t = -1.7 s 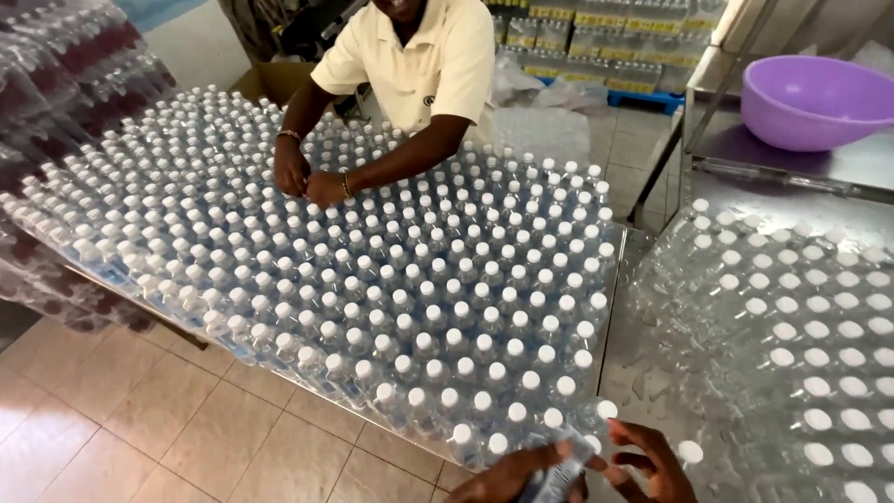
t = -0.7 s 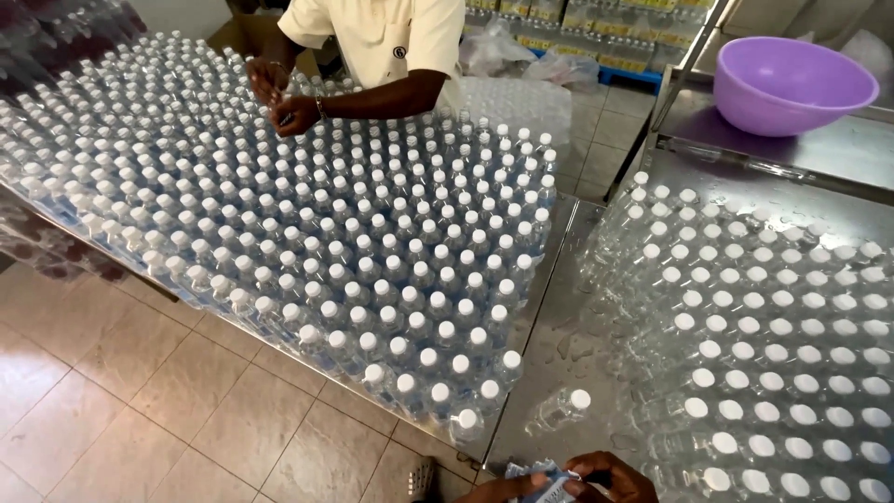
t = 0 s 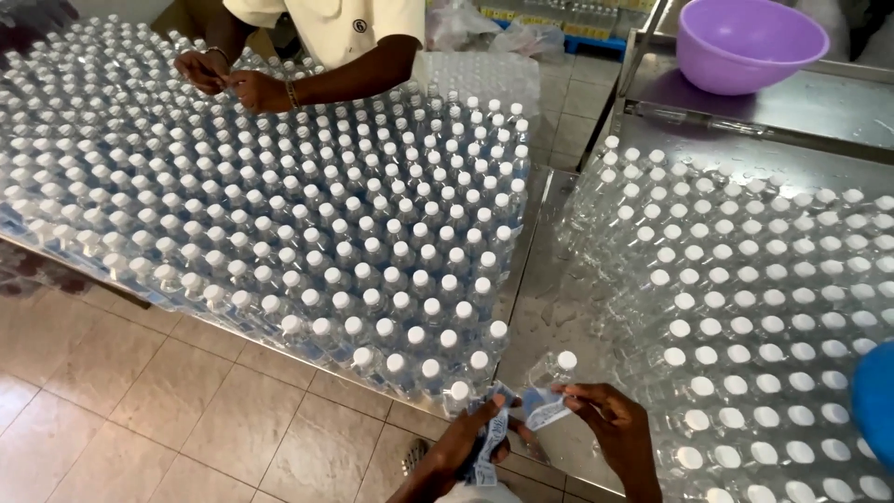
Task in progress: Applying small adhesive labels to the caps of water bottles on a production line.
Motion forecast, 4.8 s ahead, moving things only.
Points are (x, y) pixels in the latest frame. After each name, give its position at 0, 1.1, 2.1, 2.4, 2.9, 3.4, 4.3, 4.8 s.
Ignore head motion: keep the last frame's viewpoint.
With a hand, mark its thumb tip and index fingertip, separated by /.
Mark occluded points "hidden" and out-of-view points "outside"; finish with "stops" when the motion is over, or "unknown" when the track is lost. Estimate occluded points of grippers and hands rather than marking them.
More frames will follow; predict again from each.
stack of blue-and-white labels: (492, 436) (451, 418) (455, 413) (455, 417) (455, 414) (445, 414) (441, 420) (462, 418)
clear white-capped water bottle: (549, 373) (549, 373) (549, 373) (546, 365) (549, 369) (543, 352) (503, 310) (503, 310)
blue-and-white sleeve label: (545, 408) (566, 365) (548, 366) (549, 366) (544, 374) (538, 358) hidden hidden
left hand: (498, 391)/(523, 401) (455, 382)/(483, 386) (460, 376)/(485, 381) (463, 385)/(486, 387) (464, 384)/(485, 385) (449, 377)/(473, 379) (449, 384)/(472, 384) (473, 381)/(493, 387)
right hand: (568, 395)/(564, 388) (579, 352)/(586, 349) (552, 382)/(576, 350) (536, 380)/(570, 348) (531, 388)/(555, 375) (527, 370)/(543, 356) (559, 341)/(568, 317) (648, 347)/(674, 350)

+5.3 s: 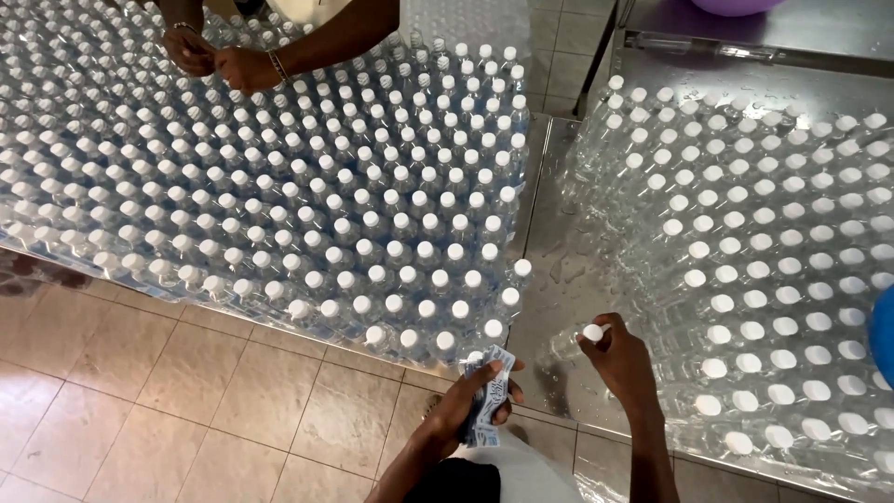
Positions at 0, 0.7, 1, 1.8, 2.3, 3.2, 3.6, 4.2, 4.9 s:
stack of blue-and-white labels: (489, 398) (510, 419) (514, 420) (499, 411) (491, 400) (487, 399) (482, 396) (446, 399) (462, 400)
clear white-capped water bottle: (574, 342) (571, 345) (571, 345) (571, 345) (571, 345) (572, 345) (573, 333) (519, 248) (519, 246)
blue-and-white sleeve label: hidden hidden hidden (581, 355) (588, 339) (569, 348) (569, 336) hidden hidden
left hand: (498, 361)/(522, 368) (529, 382)/(549, 392) (526, 382)/(548, 400) (512, 374)/(539, 389) (496, 366)/(528, 376) (494, 365)/(524, 373) (486, 363)/(517, 369) (442, 371)/(474, 370) (458, 367)/(493, 370)
right hand: (581, 339)/(596, 327) (530, 387)/(538, 377) (542, 385)/(550, 377) (606, 352)/(608, 338) (607, 336)/(612, 326) (549, 357)/(582, 335) (556, 352)/(578, 338) (530, 281)/(516, 258) (640, 222)/(669, 220)

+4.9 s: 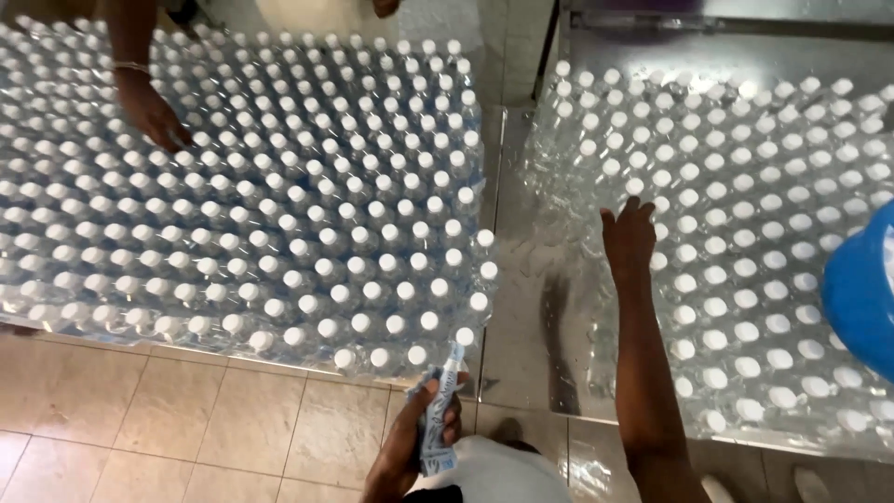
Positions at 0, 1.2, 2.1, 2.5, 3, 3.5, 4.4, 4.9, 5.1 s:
stack of blue-and-white labels: (439, 415) (498, 425) (480, 413) (479, 412) (480, 416) (479, 423) (471, 436) stops
clear white-capped water bottle: (619, 221) (548, 331) stops
blue-and-white sleeve label: hidden hidden (572, 311) (569, 323) (566, 320) (560, 323) (549, 330) stops
left hand: (431, 382)/(467, 379) (513, 390)/(542, 408) (490, 374)/(524, 384) (488, 373)/(521, 383) (490, 379)/(522, 388) (486, 385)/(519, 394) (479, 396)/(509, 402) stops
right hand: (601, 209)/(628, 204) (529, 377)/(528, 354) (588, 303)/(590, 292) (580, 327)/(581, 306) (556, 338)/(580, 303) (549, 338)/(578, 302) (537, 347)/(557, 322) (534, 347)/(553, 327) (535, 346)/(551, 332)

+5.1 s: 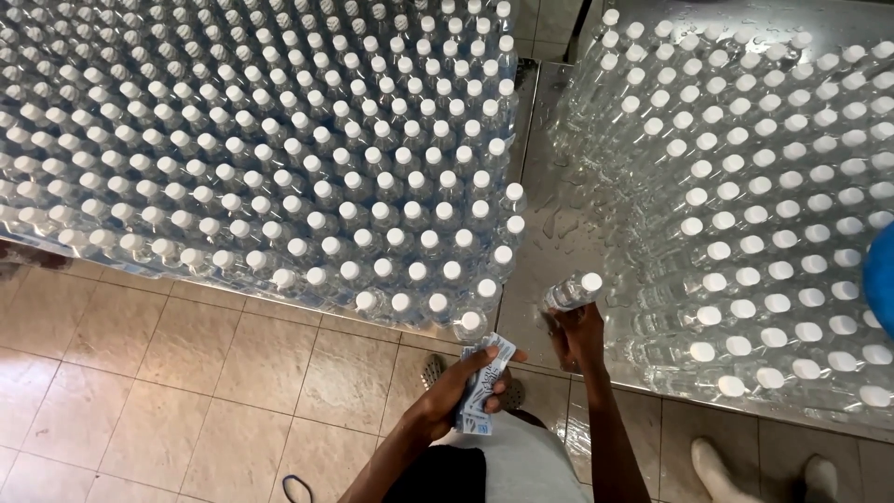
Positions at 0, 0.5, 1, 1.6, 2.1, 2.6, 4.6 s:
stack of blue-and-white labels: (483, 384) (480, 381) (476, 380) (477, 368) (441, 377) (463, 364) (378, 348)
clear white-capped water bottle: (570, 293) (571, 294) (570, 295) (573, 285) (535, 187) (511, 181) (511, 181)
blue-and-white sleeve label: (567, 295) (568, 295) (566, 298) (567, 290) (529, 202) hidden hidden
left hand: (493, 348)/(523, 359) (491, 346)/(522, 358) (488, 343)/(519, 352) (488, 331)/(519, 344) (441, 339)/(473, 342) (465, 328)/(497, 331) (373, 327)/(414, 325)
right hand: (553, 310)/(570, 298) (551, 310)/(568, 302) (553, 311)/(570, 299) (556, 304)/(573, 290) (525, 217)/(536, 197) (556, 226)/(555, 198) unknown

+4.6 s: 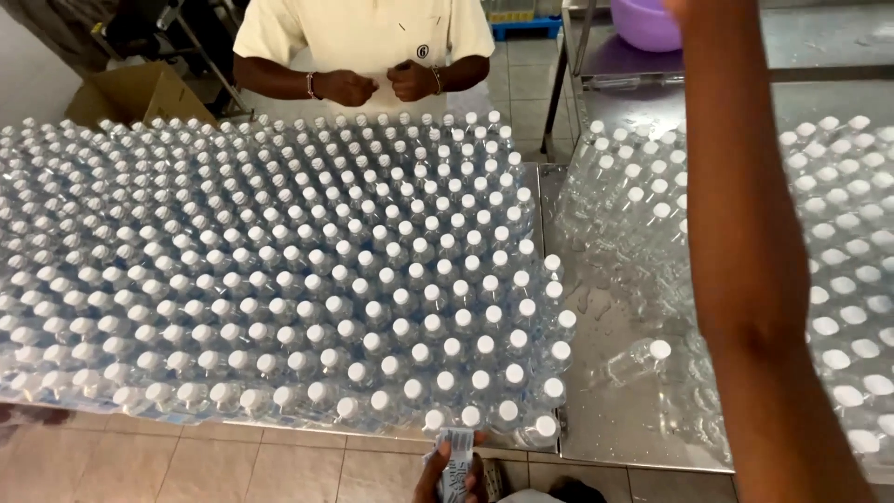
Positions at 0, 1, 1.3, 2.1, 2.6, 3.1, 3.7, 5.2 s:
stack of blue-and-white labels: (454, 465) (600, 463) (585, 442) (588, 471) (565, 478) (561, 479) (554, 494) (543, 444)
clear white-capped water bottle: (633, 363) (633, 363) (633, 363) (633, 363) (633, 363) (634, 358) (631, 367) (526, 235)
blue-and-white sleeve label: hidden hidden hidden (679, 378) (646, 349) (632, 359) (624, 370) hidden
left hand: (446, 443)/(486, 433) (620, 424)/(630, 443) (596, 423)/(612, 449) (592, 424)/(621, 439) (565, 433)/(594, 441) (563, 435)/(593, 443) (554, 439)/(586, 449) (527, 407)/(554, 404)

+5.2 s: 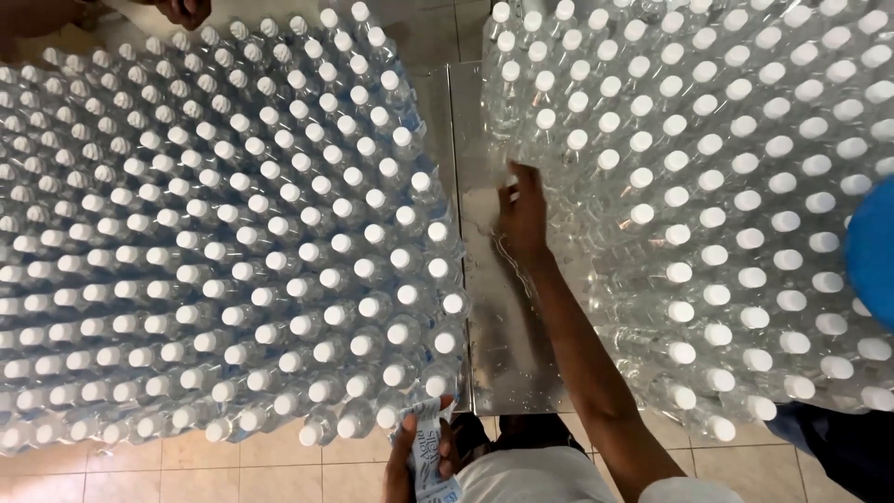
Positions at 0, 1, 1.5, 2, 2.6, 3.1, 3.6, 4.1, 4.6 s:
stack of blue-and-white labels: (430, 451) (424, 436) (443, 424) (448, 418) (453, 412) (428, 432) stops
blue-and-white sleeve label: hidden hidden hidden hidden (478, 362) (521, 268) stops
left hand: (412, 415)/(450, 397) (423, 390)/(466, 393) (441, 377)/(474, 406) unknown
right hand: (498, 181)/(507, 159) (507, 274)/(529, 220) (480, 378)/(478, 327) (514, 348)/(505, 327) (492, 356)/(491, 334) (538, 253)/(536, 245) (532, 268)/(527, 239) (507, 280)/(531, 235) (510, 282)/(521, 259)

